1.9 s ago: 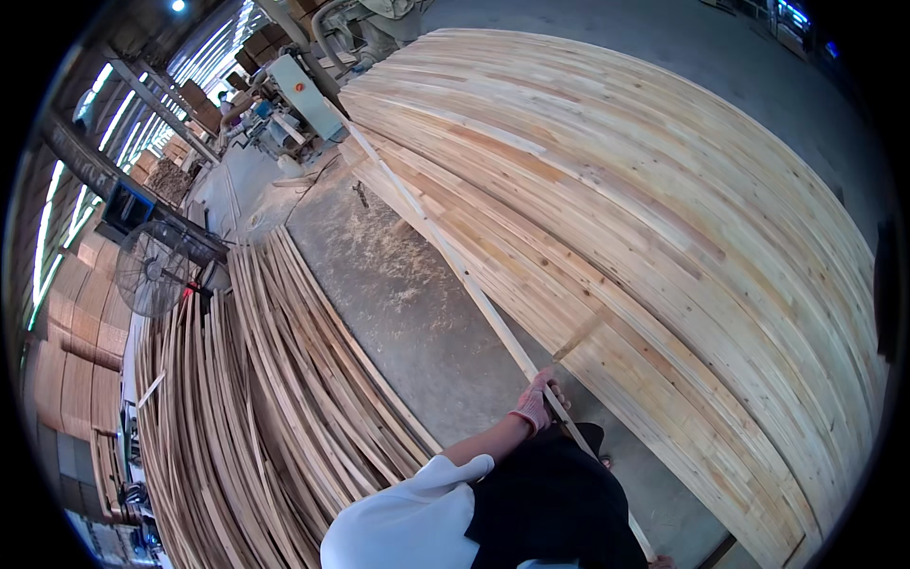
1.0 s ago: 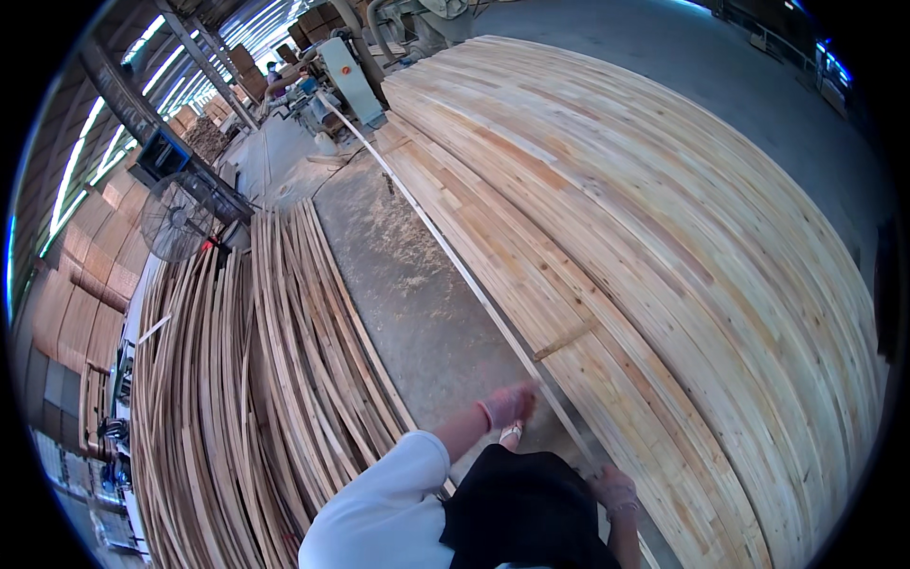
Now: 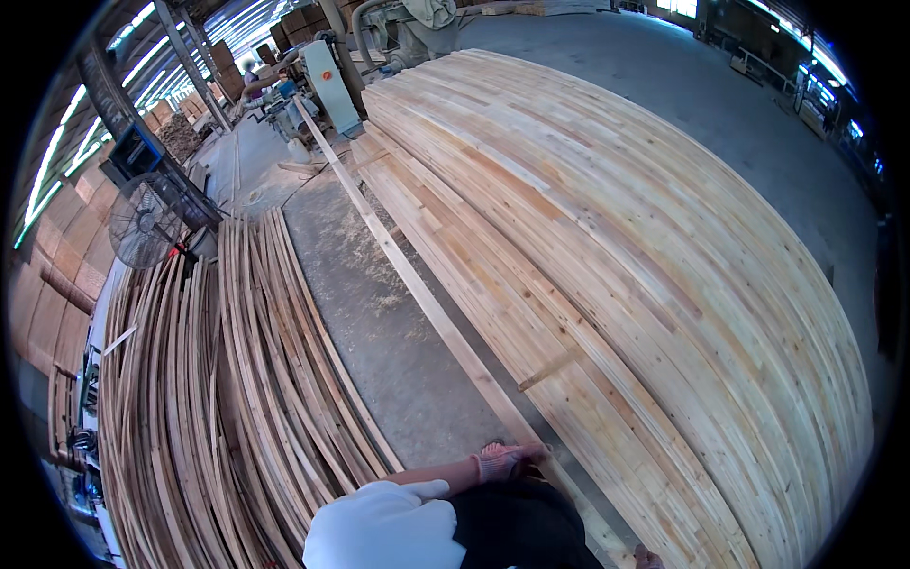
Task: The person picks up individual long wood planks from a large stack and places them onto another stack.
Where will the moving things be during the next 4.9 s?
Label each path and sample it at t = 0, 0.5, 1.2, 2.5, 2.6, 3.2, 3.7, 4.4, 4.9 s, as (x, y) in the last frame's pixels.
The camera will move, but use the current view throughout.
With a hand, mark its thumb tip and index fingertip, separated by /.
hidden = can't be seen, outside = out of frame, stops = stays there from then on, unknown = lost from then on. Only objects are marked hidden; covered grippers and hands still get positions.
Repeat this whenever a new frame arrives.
long pale wood plank: (448, 330) (430, 274) (403, 247) (480, 203) (480, 203) (480, 203) (480, 203) hidden hidden
long pale wood plank: hidden hidden hidden (650, 367) (650, 367) (619, 326) (514, 333) (452, 322) (460, 359)
left hand: (530, 434)/(541, 447) (484, 333)/(494, 342) (526, 415)/(536, 420) (430, 370)/(444, 389) (428, 374)/(439, 393) (459, 393)/(480, 408) (495, 371)/(525, 383) (459, 357)/(491, 378) (467, 389)/(503, 399)
right hand: (640, 548)/(651, 549) (630, 522)/(641, 529) (533, 421)/(545, 410) (648, 444)/(661, 443) (652, 442)/(662, 440) (657, 456)/(659, 453) (595, 544)/(612, 534) outside outside

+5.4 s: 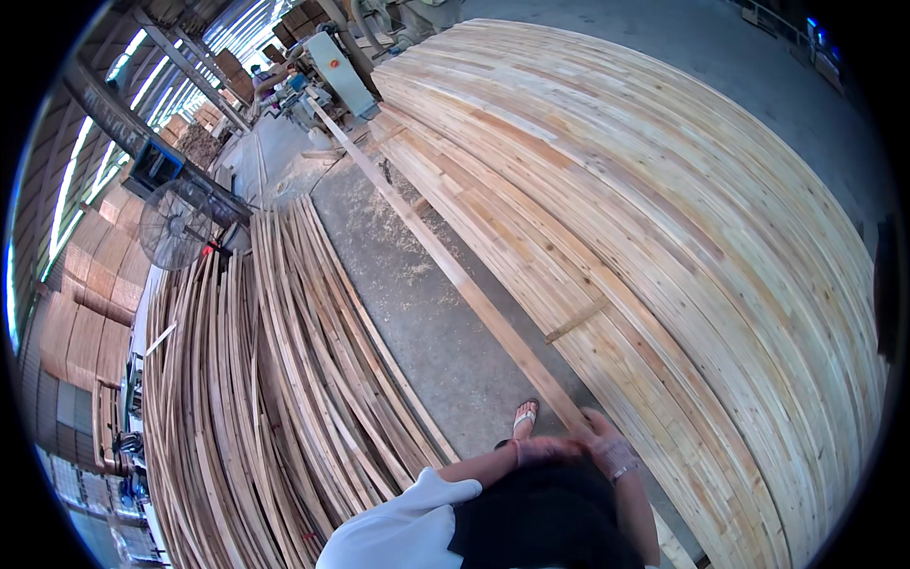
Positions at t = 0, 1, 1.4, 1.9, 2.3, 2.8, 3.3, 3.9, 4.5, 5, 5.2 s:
long pale wood plank: (481, 306) (472, 270) (469, 239) (472, 257) (467, 270) (425, 220) (384, 135) (384, 135) (384, 135) hidden hidden
long pale wood plank: hidden hidden hidden hidden hidden hidden (638, 327) (543, 298) (486, 292) (476, 290) (475, 305)
left hand: (554, 417)/(572, 426) (475, 255)/(485, 260) (436, 208)/(454, 209) (533, 351)/(547, 353) (465, 262)/(477, 272) (517, 313)/(524, 323) (469, 356)/(484, 368) (519, 351)/(532, 364) (533, 343)/(534, 351) (527, 336)/(527, 343) (531, 349)/(531, 357)
right hand: (580, 429)/(586, 416) (693, 524)/(689, 529) (629, 396)/(629, 421) (524, 332)/(537, 331) (605, 425)/(611, 433) (588, 354)/(590, 349) (695, 397)/(700, 394) (640, 459)/(649, 459) outside (626, 552)/(633, 549) (644, 550)/(647, 552)

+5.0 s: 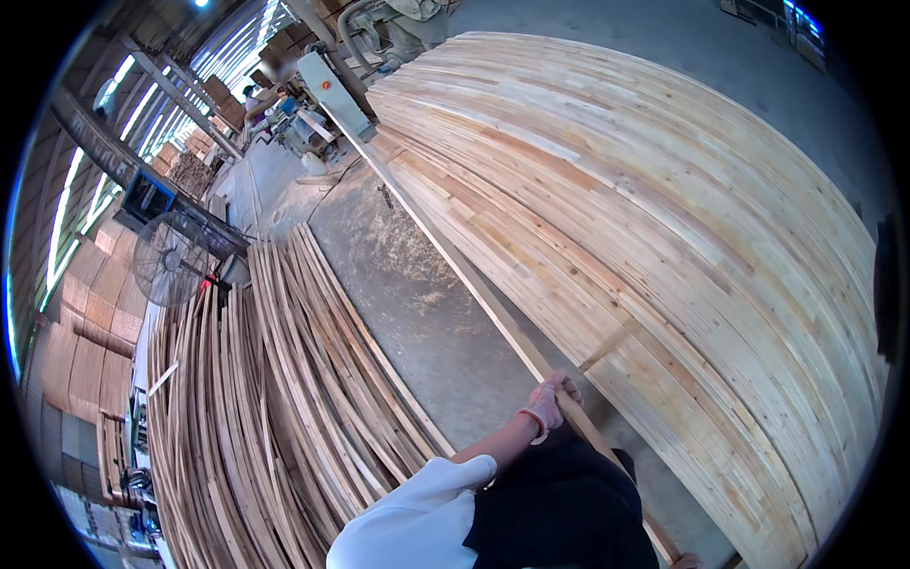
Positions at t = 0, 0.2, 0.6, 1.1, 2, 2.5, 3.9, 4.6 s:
long pale wood plank: (505, 327) (514, 348) (545, 356) (535, 358) (461, 267) (450, 243) (553, 185) (581, 102)
left hand: (566, 373)/(567, 380) (571, 386)/(572, 395) (590, 419)/(595, 428) (585, 414)/(594, 416) (487, 277)/(495, 281) (557, 391)/(578, 383) (510, 347)/(518, 353) (542, 385)/(549, 396)
right hand: (672, 564)/(678, 560) (688, 559)/(691, 560) (668, 521)/(678, 514) (659, 474)/(666, 469) (721, 513)/(727, 510) (609, 389)/(617, 392) (646, 398)/(653, 396) (710, 405)/(716, 396)

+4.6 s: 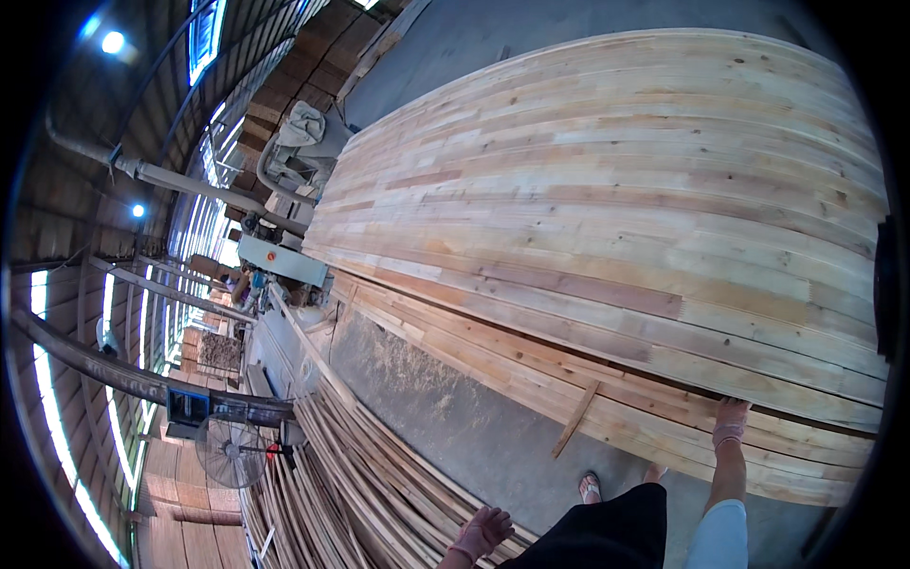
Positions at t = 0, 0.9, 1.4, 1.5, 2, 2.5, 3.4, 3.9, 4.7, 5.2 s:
long pale wood plank: (569, 360) (560, 381) (456, 466) (452, 470) (425, 475) (418, 490) (419, 520) (353, 504) (344, 453) (361, 463)
left hand: (484, 506)/(493, 513) (494, 513)/(494, 520) (538, 470)/(544, 478) (541, 466)/(545, 473) (509, 478)/(512, 484) (490, 480)/(500, 481) (556, 530)/(571, 530) (404, 448)/(414, 444) (438, 447)/(456, 437) (485, 483)/(495, 477)
right hand: (726, 414)/(732, 397) (725, 428)/(725, 426) (647, 563)/(664, 550) outside/(662, 562) outside outside (660, 568)/(676, 554) unknown

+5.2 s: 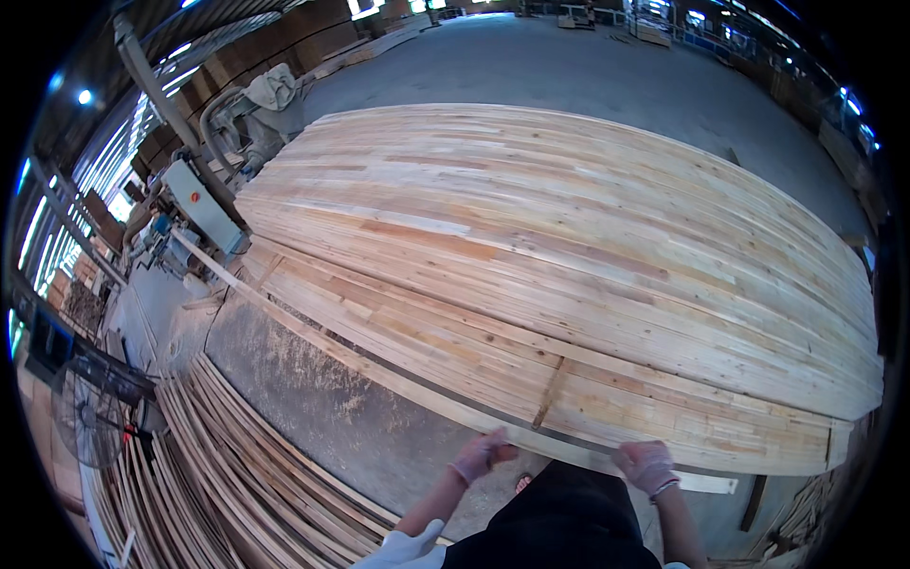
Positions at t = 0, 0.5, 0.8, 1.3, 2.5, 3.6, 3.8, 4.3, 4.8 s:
long pale wood plank: (412, 393) (471, 390) (462, 369) (427, 329) hidden hidden hidden hidden hidden
long pale wood plank: hidden hidden hidden (655, 383) (599, 481) (468, 473) (478, 497) (440, 509) (394, 528)
left hand: (509, 439)/(514, 434) (500, 443)/(515, 444) (498, 436)/(511, 438) (498, 455)/(506, 469) (523, 424)/(538, 435) (546, 485)/(547, 487) (548, 501)/(548, 504) (475, 503)/(476, 502) (470, 544)/(446, 524)
right hand: (615, 459)/(624, 453) (572, 457)/(575, 449) (581, 442)/(580, 428) (666, 397)/(669, 392) (641, 515)/(638, 513) (746, 516)/(748, 518) (751, 522)/(757, 519) (708, 540)/(714, 521) (511, 547)/(505, 537)

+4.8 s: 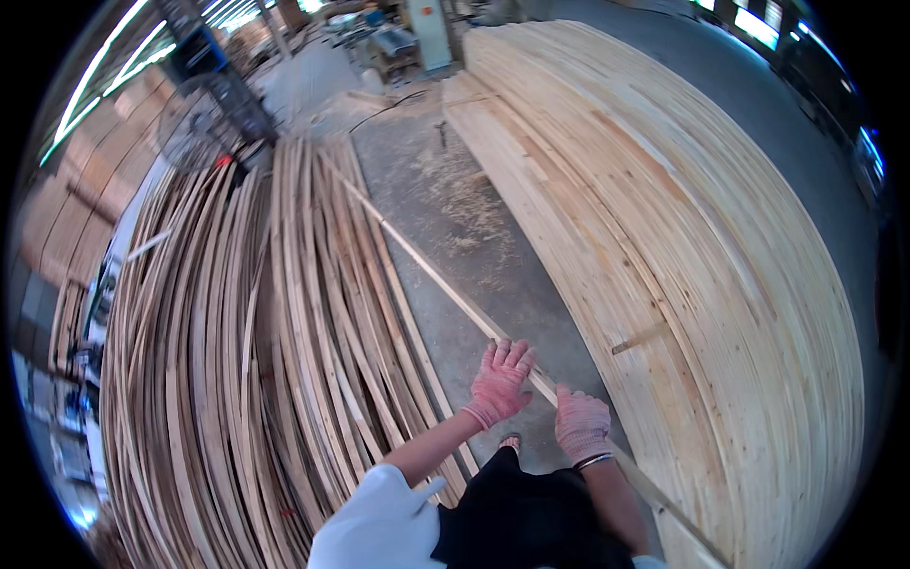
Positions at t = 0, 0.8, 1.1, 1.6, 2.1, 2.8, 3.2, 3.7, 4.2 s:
long pale wood plank: (483, 324) (515, 46) (192, 136) (315, 403) hidden hidden hidden hidden hidden
long pale wood plank: hidden hidden hidden hidden hidden (709, 409) (701, 403) (660, 434) (632, 493)
left hand: (529, 385)/(530, 350) (491, 88)/(489, 49) (195, 112)/(186, 100) (340, 467)/(344, 468) (425, 388)/(430, 395) (524, 379)/(523, 388) (623, 370)/(612, 377) (586, 350)/(588, 368) (585, 321)/(597, 347)
right hand: (563, 410)/(565, 397) (525, 451)/(528, 443) (537, 449)/(542, 443) (565, 454)/(570, 450) (578, 463)/(579, 463) (692, 428)/(690, 431) (701, 408)/(705, 404) (656, 431)/(657, 435) (630, 547)/(639, 543)

